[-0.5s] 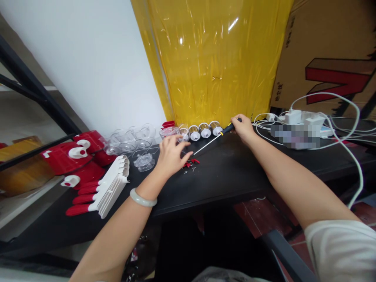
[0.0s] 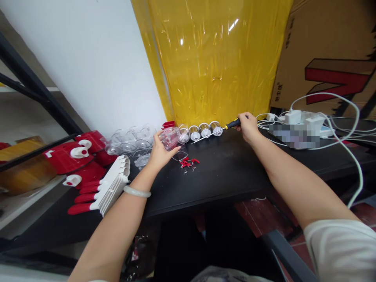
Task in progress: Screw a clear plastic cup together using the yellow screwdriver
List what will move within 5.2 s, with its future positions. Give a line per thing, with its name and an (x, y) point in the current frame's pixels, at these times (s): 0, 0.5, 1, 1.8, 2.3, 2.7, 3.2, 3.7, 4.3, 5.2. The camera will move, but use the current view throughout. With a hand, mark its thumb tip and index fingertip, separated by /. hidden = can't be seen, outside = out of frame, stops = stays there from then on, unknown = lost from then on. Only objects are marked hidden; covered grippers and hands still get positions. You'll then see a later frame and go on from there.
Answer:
yellow and black screwdriver: (224, 128) (229, 122) (225, 127) (221, 131) stops
clear plastic cup: (171, 138) (177, 137) (180, 143) (183, 146) stops
left hand: (180, 149)/(164, 132) (180, 148)/(173, 130) (180, 154)/(183, 136) (181, 155)/(188, 139) (179, 156)/(188, 139) (178, 156)/(185, 137) (179, 156)/(182, 137) (180, 156)/(182, 137) (181, 156)/(180, 136) (180, 156)/(182, 138)
right hand: (237, 117)/(240, 118) (243, 108)/(246, 114) (239, 112)/(243, 116) (232, 116)/(234, 119) (226, 117)/(231, 122) (224, 119)/(230, 123) (224, 123)/(230, 124) (227, 126)/(231, 123) (227, 117)/(229, 127) (227, 121)/(231, 123)

